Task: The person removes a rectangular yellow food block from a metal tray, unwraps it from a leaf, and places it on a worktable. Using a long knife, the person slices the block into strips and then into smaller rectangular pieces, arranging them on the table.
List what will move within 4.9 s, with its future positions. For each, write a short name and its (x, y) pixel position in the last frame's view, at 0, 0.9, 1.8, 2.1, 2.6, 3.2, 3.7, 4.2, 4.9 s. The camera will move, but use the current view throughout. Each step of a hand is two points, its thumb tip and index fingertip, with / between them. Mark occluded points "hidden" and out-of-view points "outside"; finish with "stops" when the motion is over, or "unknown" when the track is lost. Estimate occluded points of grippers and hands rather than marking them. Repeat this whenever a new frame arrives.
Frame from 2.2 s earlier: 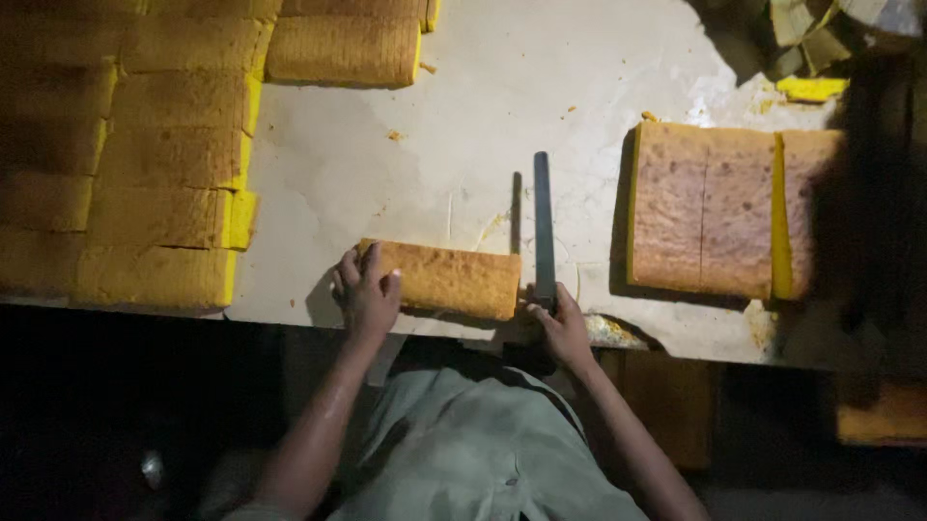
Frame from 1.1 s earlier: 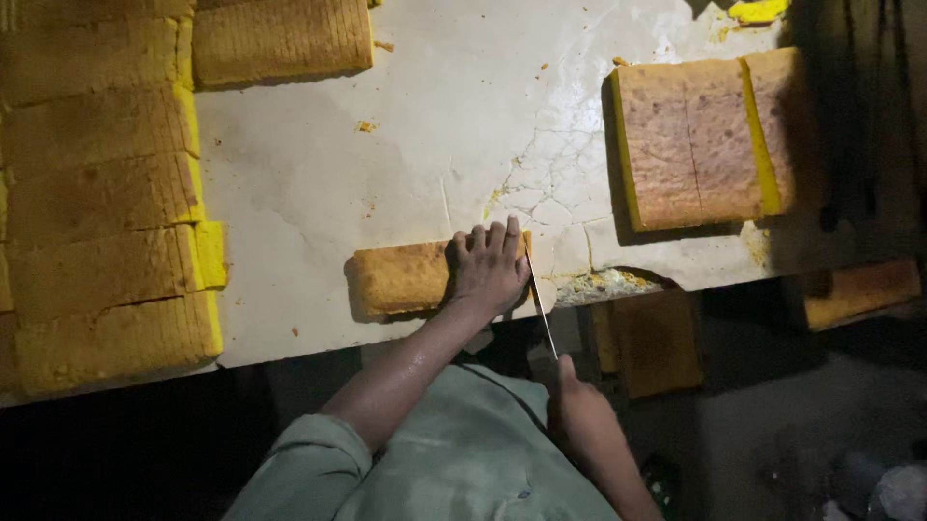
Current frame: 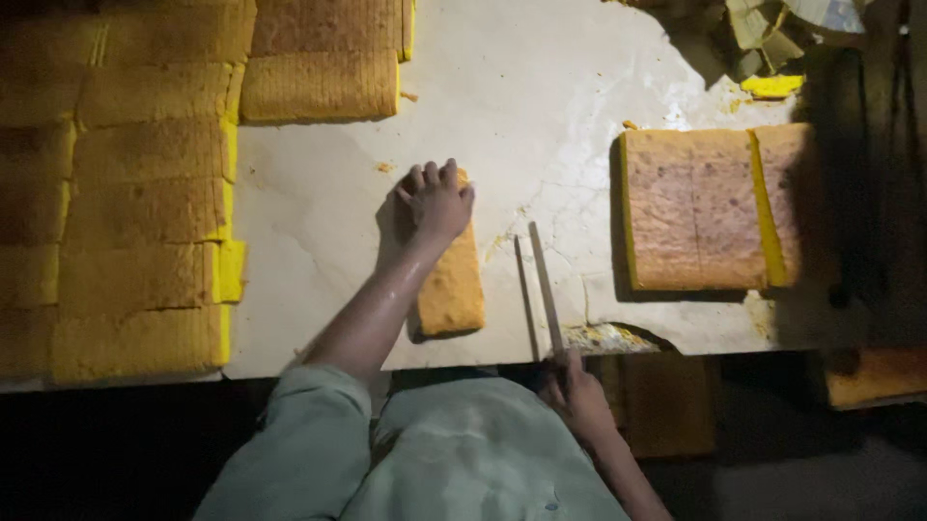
long knife: (547, 301) (470, 215) (508, 352) (496, 294) (461, 375) (585, 228) (533, 307) (528, 260) (534, 290)
rectangular yellow cake block: (445, 253) (439, 253) (454, 226) (448, 252) (371, 192) (417, 254) (447, 297) (452, 304) (459, 305)
left hand: (470, 194)/(451, 169) (464, 202)/(453, 159) (476, 266)/(469, 222) (484, 323)/(490, 286) (389, 260)/(378, 224) (454, 285)/(452, 206) (499, 316)/(497, 255) (521, 295)/(515, 267) (522, 299)/(514, 255)
right hand: (554, 384)/(572, 352) (487, 288)/(491, 259) (520, 423)/(525, 392) (508, 356)/(515, 351) (548, 403)/(534, 368) (567, 291)/(587, 273) (542, 403)/(555, 364) (535, 345)/(547, 317) (545, 388)/(556, 352)

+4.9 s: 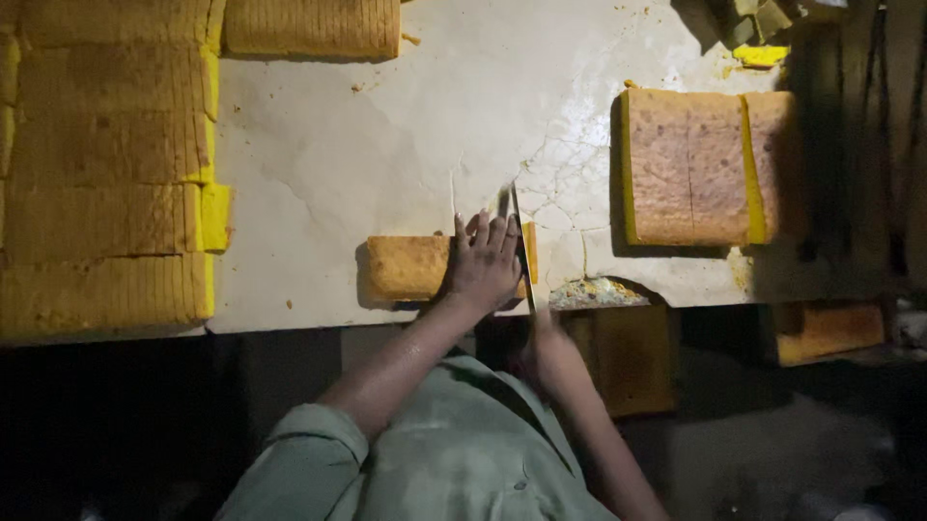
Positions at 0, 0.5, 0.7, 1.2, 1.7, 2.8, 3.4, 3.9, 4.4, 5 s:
long knife: (523, 253) (513, 224) (534, 303) (519, 254) (508, 214) (504, 224) (503, 221) (506, 241) (506, 271) (500, 257)
rectangular yellow cake block: (450, 266) (453, 265) (456, 263) (463, 264) (464, 261) (468, 267) (474, 269) (479, 271) (482, 272) (486, 275)
left hand: (514, 260)/(507, 216) (512, 257)/(505, 216) (513, 259)/(505, 217) (510, 259)/(501, 218) (504, 256)/(497, 218) (496, 259)/(490, 221) (494, 259)/(489, 224) (495, 266)/(485, 224) stops
right hand: (533, 349)/(544, 314) (502, 316)/(532, 279) (533, 375)/(541, 338) (533, 327)/(539, 304) (513, 301)/(528, 275) (500, 315)/(519, 274) (501, 314)/(519, 274) (519, 313)/(523, 289) (520, 364)/(525, 318) (516, 353)/(524, 311)

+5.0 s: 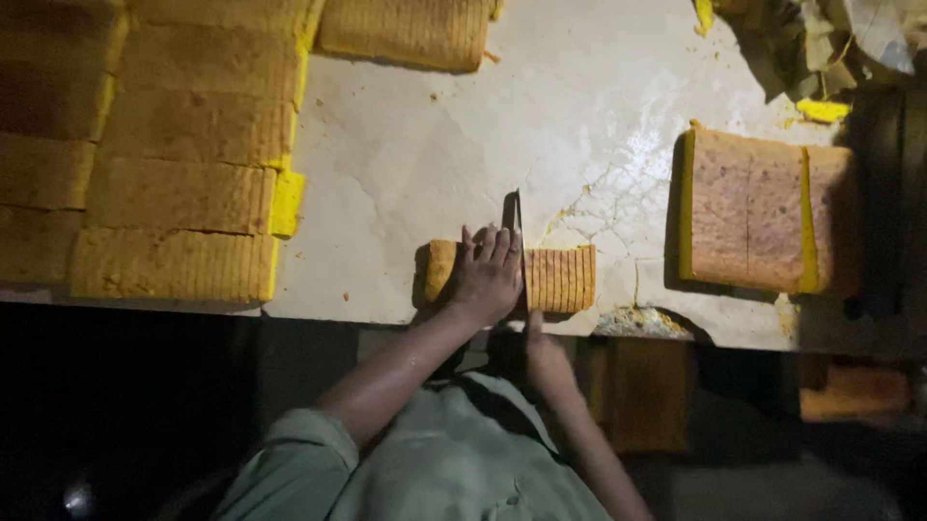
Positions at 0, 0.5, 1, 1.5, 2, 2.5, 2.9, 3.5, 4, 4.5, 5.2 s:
long knife: (523, 260) (525, 293) (529, 316) (524, 275) (518, 238) (514, 264) (518, 327) (509, 321) (498, 280) (492, 235) (492, 281)
rectangular yellow cake block: (511, 275) (517, 274) (520, 277) (528, 278) (529, 274) (530, 281) (530, 284) (531, 281) (533, 282) stops
left hand: (517, 269)/(512, 230) (516, 272)/(511, 230) (511, 271)/(507, 229) (513, 272)/(509, 231) (509, 265)/(505, 228) (504, 273)/(500, 231) (501, 280)/(496, 239) (494, 279)/(491, 236) (487, 276)/(487, 234) stops
right hand: (527, 357)/(540, 316) (525, 387)/(531, 347) (515, 391)/(541, 364) (518, 357)/(532, 336) (503, 307)/(520, 294) (511, 351)/(524, 322) (513, 392)/(527, 350) (505, 396)/(513, 361) (495, 368)/(513, 339) (485, 320)/(502, 305) (468, 368)/(496, 326)

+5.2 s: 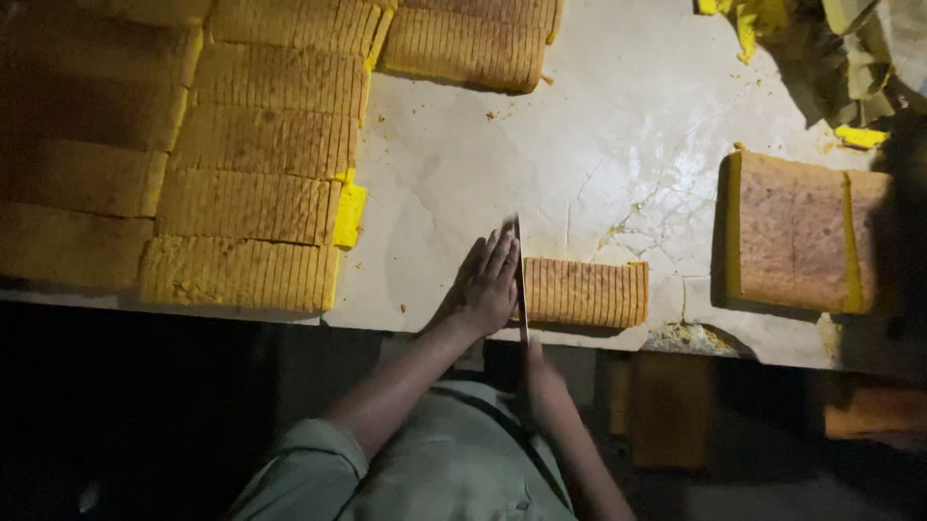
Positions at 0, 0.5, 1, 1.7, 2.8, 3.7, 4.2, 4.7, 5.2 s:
long knife: (521, 287) (518, 240) (515, 257) (511, 246) (502, 273) (650, 312) (647, 272) (563, 135) (565, 126)
rectangular yellow cake block: (566, 291) (570, 293) (572, 292) (577, 296) (570, 288) (584, 302) (588, 311) (509, 178) (489, 104)
yellow cake end slice: hidden hidden hidden hidden hidden (467, 273) (895, 133) stops
left hand: (513, 279)/(512, 239) (508, 278)/(508, 240) (503, 277)/(505, 237) (504, 276)/(503, 238) (494, 274)/(488, 234) (487, 274)/(474, 269) (592, 343)/(593, 282) (498, 227)/(458, 165) (457, 211)/(434, 163)
right hand: (499, 372)/(525, 331) (500, 336)/(525, 297) (502, 344)/(525, 304) (496, 336)/(519, 300) (487, 368)/(509, 334) (636, 399)/(645, 373) (660, 354)/(661, 326) (571, 212)/(570, 191) (560, 199)/(560, 178)

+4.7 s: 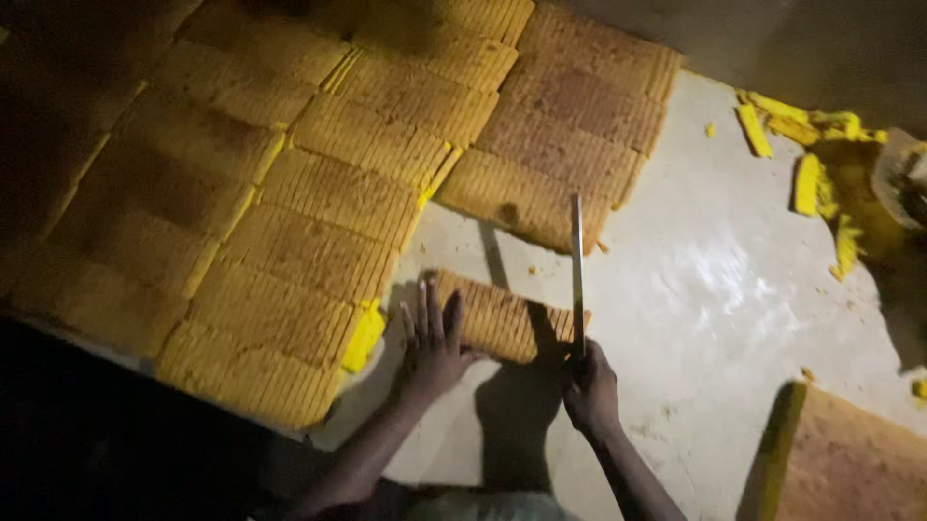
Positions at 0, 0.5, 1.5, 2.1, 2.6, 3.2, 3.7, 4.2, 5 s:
long knife: (578, 282) (586, 270) (741, 518) outside (676, 434) (628, 478) (631, 500) (653, 482) (626, 427)
rectangular yellow cake block: (505, 320) (509, 239) stops
rectangular yellow cake block: (818, 470) (818, 470) (818, 470) (765, 484) (593, 449) (564, 461) (556, 462) (551, 454) (539, 441)
left hand: (487, 359)/(457, 293) (449, 332)/(437, 281) (693, 474)/(724, 447) (767, 427)/(785, 393) (566, 460)/(559, 398) (622, 518)/(645, 443) (637, 491)/(644, 438) outside/(632, 494) (612, 459)/(618, 418)
right hand: (567, 366)/(573, 343) (562, 345)/(567, 323) outside outside (649, 517)/(649, 504) outside outside outside outside/(625, 492)

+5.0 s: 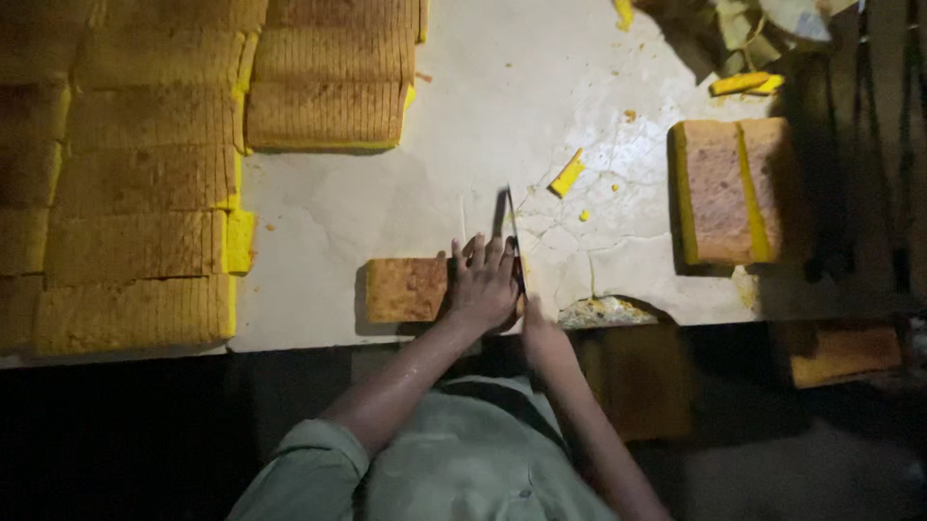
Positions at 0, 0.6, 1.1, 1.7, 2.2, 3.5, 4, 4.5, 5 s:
long knife: (517, 252) (515, 243) (521, 263) (520, 268) (528, 326) (518, 296) (531, 332) (517, 282) (507, 248)
rectangular yellow cake block: (443, 289) (453, 292) (455, 294) (458, 284) (464, 294) (472, 288) (478, 288) (481, 283) (483, 291)
right hand: (531, 329)/(536, 304) (527, 323)/(538, 299) (526, 347)/(538, 310) (527, 355)/(540, 322) (544, 409)/(549, 365) (536, 389)/(537, 345) (533, 417)/(548, 396) (530, 369)/(537, 341) (518, 329)/(529, 309)

